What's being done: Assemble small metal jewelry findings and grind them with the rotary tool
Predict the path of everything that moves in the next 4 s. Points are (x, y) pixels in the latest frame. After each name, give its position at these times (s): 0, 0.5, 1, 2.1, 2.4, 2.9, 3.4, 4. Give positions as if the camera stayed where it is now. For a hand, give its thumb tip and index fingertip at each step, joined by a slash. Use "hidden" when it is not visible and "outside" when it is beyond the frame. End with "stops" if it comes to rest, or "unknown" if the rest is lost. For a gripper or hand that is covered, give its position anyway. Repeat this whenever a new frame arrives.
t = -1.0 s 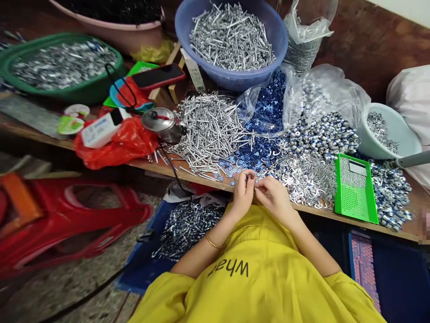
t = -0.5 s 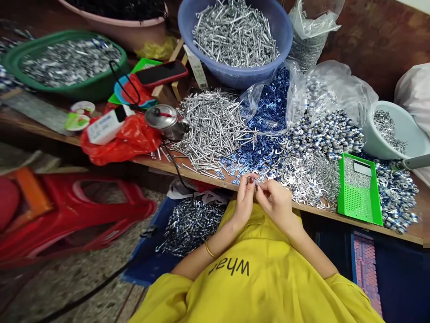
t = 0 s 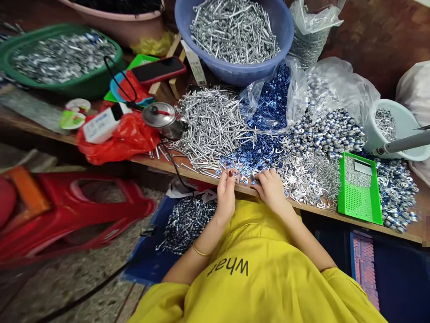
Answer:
grey rotary tool: (410, 143) (410, 143) (410, 143) (410, 143) (410, 143) (410, 143) outside outside
small silver and blue metal finding: (232, 173) (231, 174) (230, 176) (293, 199) (301, 200) (290, 198) (309, 205) (315, 199)
left hand: (230, 172)/(236, 173) (230, 173)/(236, 174) (231, 175)/(237, 176) (293, 201)/(296, 201) (303, 204)/(303, 202) (293, 199)/(297, 197) (311, 201)/(313, 205) (320, 198)/(319, 202)
right hand: (255, 184)/(256, 180) (257, 184)/(255, 181) (256, 183)/(256, 180) (299, 205)/(299, 199) (306, 204)/(303, 198) (299, 207)/(298, 203) (427, 135)/outside outside/(420, 168)

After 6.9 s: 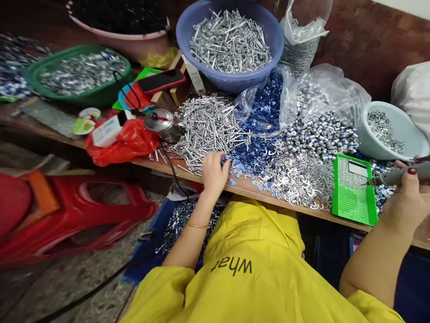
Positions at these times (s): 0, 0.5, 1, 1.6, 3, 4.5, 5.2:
grey rotary tool: (406, 174) outside stops
small silver and blue metal finding: hidden (214, 164) (239, 171) (276, 180) (265, 184) (262, 189) (250, 192)
left hand: (231, 162)/(228, 158) (221, 162)/(216, 154) (237, 169)/(242, 169) (274, 180)/(277, 185) (266, 181)/(269, 187) (264, 190)/(265, 197) (252, 190)/(256, 193)
right hand: (414, 165)/(418, 161) (318, 181)/(317, 176) (296, 166)/(295, 164) (290, 180)/(285, 179) (294, 170)/(290, 165) (272, 189)/(272, 180) (258, 194)/(254, 184)

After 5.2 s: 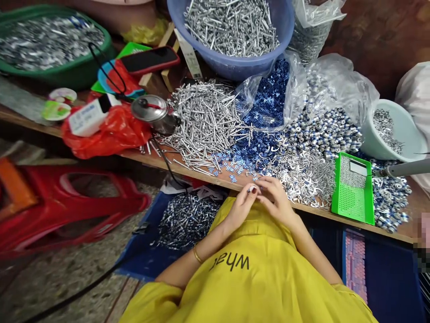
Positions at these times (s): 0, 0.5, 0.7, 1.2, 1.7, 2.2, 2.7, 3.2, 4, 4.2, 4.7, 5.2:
small silver and blue metal finding: (254, 190) (236, 180) (235, 179) (252, 188) (269, 190) (268, 180) (266, 185) (278, 181) (292, 217) (285, 211) (275, 196) (271, 187)
left hand: (256, 189)/(260, 191) (236, 180)/(241, 178) (235, 180)/(240, 176) (250, 188)/(257, 181) (265, 191)/(272, 185) (271, 184)/(276, 183) (269, 186)/(274, 185) (276, 181)/(280, 183) (294, 213)/(292, 220) (290, 209)/(287, 212) (279, 193)/(279, 197) (274, 185)/(274, 187)
right hand: (262, 193)/(259, 182) (254, 175)/(256, 172) (253, 175)/(255, 173) (257, 190)/(253, 188) (274, 197)/(273, 195) (305, 184)/(301, 183) (294, 175)/(292, 175) (285, 185)/(284, 182) (301, 206)/(298, 212) (301, 197)/(297, 194) (298, 176)/(298, 175) (303, 170)/(300, 171)

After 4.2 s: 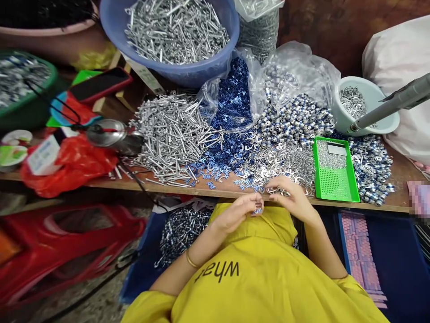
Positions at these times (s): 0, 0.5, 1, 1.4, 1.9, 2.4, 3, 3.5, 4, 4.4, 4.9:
small silver and blue metal finding: (258, 209) (249, 195) (245, 188) (249, 186) (252, 184) (252, 192) (246, 187) (248, 185) (208, 187) (202, 188) (205, 186)
left hand: (262, 205)/(261, 210) (252, 192)/(254, 195) (246, 185)/(249, 187) (252, 181)/(253, 182) (253, 185)/(254, 184) (253, 192)/(257, 193) (245, 186)/(250, 186) (246, 185)/(253, 183) (208, 185)/(215, 184) (198, 187)/(209, 186) (202, 185)/(212, 184)
right hand: (274, 191)/(271, 189) (276, 170)/(276, 169) (277, 163)/(276, 165) (272, 169)/(271, 171) (264, 185)/(263, 188) (264, 191)/(261, 195) (274, 162)/(273, 164) (257, 194)/(256, 197) (245, 179)/(242, 174) (233, 165)/(233, 164) (234, 173)/(237, 169)

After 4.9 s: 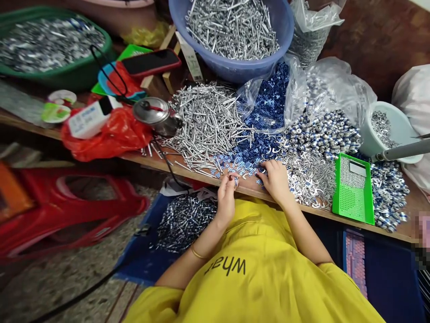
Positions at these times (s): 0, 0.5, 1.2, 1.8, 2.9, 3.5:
grey rotary tool: (408, 150) (408, 150) (408, 150) (408, 150) (408, 150) (423, 187)
small silver and blue metal finding: (234, 179) (236, 181) (236, 181) (255, 193) (298, 199) (298, 191)
left hand: (232, 178)/(239, 178) (235, 178)/(240, 178) (234, 180)/(240, 180) (251, 192)/(259, 189) (301, 198)/(303, 203) (301, 190)/(300, 195)
right hand: (258, 172)/(260, 168) (261, 170)/(261, 170) (252, 183)/(253, 178) (264, 200)/(263, 193) (349, 194)/(360, 186) (402, 183)/(385, 178)

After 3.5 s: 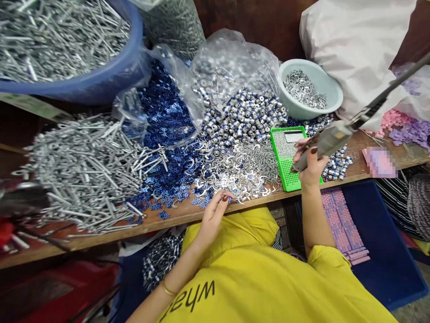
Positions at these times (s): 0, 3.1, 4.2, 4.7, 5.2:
grey rotary tool: (328, 142) hidden (333, 76) stops
silver metal pin finding: hidden hidden (194, 195) (222, 191) (209, 196)
left hand: (227, 197)/(235, 200) (146, 234)/(153, 229) (193, 195)/(199, 192) (218, 194)/(224, 194) (205, 198)/(215, 201)

